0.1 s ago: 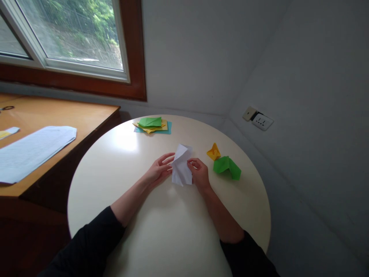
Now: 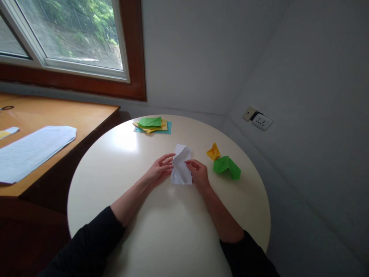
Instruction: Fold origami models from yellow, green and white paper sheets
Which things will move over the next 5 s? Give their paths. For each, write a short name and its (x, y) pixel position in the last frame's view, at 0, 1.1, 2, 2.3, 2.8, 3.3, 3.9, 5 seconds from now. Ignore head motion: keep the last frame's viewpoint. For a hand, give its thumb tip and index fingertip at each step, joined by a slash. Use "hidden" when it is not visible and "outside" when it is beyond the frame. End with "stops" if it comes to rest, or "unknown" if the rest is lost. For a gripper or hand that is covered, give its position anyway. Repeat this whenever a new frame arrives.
white origami paper: (182, 165) (173, 165) (167, 165) (166, 165) (169, 165) (178, 163) (172, 155) (181, 162)
left hand: (174, 167)/(176, 156) (166, 157)/(169, 156) (160, 155)/(166, 155) (159, 155)/(161, 158) (161, 155)/(163, 159) (172, 160)/(172, 160) (169, 161)/(170, 157) (176, 168)/(179, 163)
right hand: (187, 164)/(186, 163) (182, 171)/(176, 166) (181, 171)/(174, 170) (177, 171)/(176, 171) (172, 171)/(172, 172) (189, 164)/(185, 166) (169, 175)/(174, 166) (185, 165)/(185, 169)

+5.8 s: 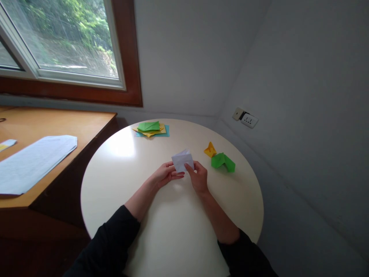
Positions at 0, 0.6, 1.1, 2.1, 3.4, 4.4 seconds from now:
white origami paper: (182, 161) (178, 158) (179, 159) (183, 158) (179, 159) (179, 145)
left hand: (180, 167)/(182, 164) (177, 164)/(178, 162) (178, 166)/(179, 164) (178, 166)/(179, 163) (177, 162)/(173, 160) (172, 147)/(170, 148)
right hand: (186, 163)/(187, 164) (188, 163)/(188, 164) (187, 164)/(187, 165) (185, 165)/(186, 168) (188, 161)/(191, 156) (182, 147)/(187, 142)

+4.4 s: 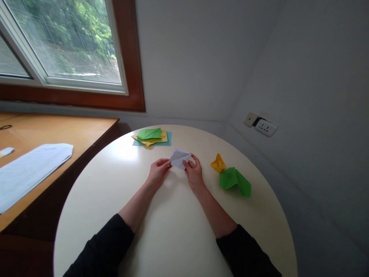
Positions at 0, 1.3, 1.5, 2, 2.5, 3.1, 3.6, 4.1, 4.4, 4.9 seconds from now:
white origami paper: (180, 158) (172, 165) (172, 166) (172, 165) (175, 161) stops
left hand: (172, 161)/(170, 161) (165, 157)/(164, 159) (165, 157)/(164, 161) (166, 158)/(165, 159) (179, 170)/(174, 154) stops
right hand: (183, 160)/(190, 154) (174, 169)/(178, 174) (173, 170)/(177, 174) (178, 165)/(181, 174) (181, 163)/(184, 172) (185, 160)/(182, 170) (182, 162)/(182, 172) (184, 161)/(182, 171) (183, 162)/(182, 171) (182, 166)/(180, 163)

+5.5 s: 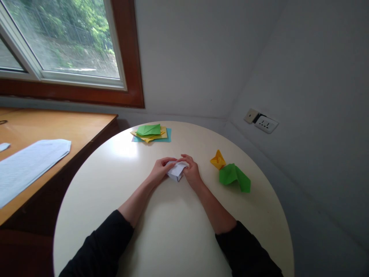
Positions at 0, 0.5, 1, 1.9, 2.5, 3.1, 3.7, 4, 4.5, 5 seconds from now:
white origami paper: (178, 170) (176, 168) (176, 166) (180, 162) (177, 162) (180, 160) (176, 158) stops
left hand: (177, 163)/(178, 161) (174, 159)/(176, 157) (170, 156)/(172, 153) (179, 163)/(179, 157) (168, 154)/(174, 155) (164, 152)/(173, 153) (168, 155)/(170, 158) (165, 155)/(166, 159) (166, 156)/(166, 163) (172, 168)/(172, 160)
right hand: (182, 167)/(178, 161) (184, 165)/(179, 162) (182, 161)/(181, 160) (186, 157)/(185, 157) (186, 158)/(186, 159) (189, 158)/(191, 159) (187, 159)/(187, 158) (185, 159)/(185, 156) (178, 164)/(185, 156) (177, 168)/(184, 153)

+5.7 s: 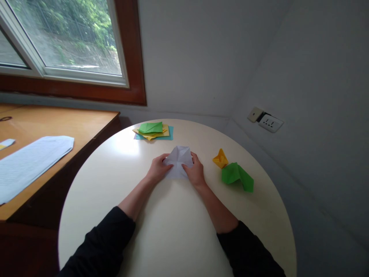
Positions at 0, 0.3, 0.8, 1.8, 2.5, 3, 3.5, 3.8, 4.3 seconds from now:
left hand: (172, 166)/(173, 158) (172, 166)/(171, 163) (169, 169)/(166, 168) (163, 167)/(164, 171) (165, 169)/(168, 171) (165, 170)/(169, 171) (168, 173)/(174, 170) (175, 176)/(175, 175) (175, 176)/(175, 174)

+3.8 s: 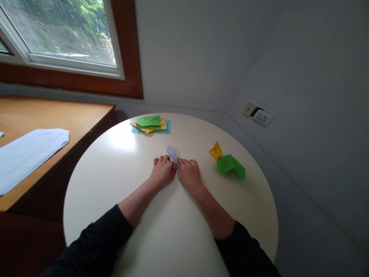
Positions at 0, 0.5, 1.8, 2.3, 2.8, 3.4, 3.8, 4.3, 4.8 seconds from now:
white origami paper: (174, 157) (175, 158) (179, 161) (178, 160) (178, 160) (176, 160) (177, 159) (181, 162) (180, 159)
left hand: (173, 167)/(173, 166) (173, 167)/(173, 165) (175, 173)/(177, 161) stops
right hand: (179, 166)/(176, 160) (181, 166)/(177, 162) (175, 176)/(176, 159) (172, 181)/(177, 161) (170, 182)/(177, 160) (186, 166)/(182, 148) (182, 166)/(174, 159) (180, 169)/(178, 164) (182, 166)/(177, 162)

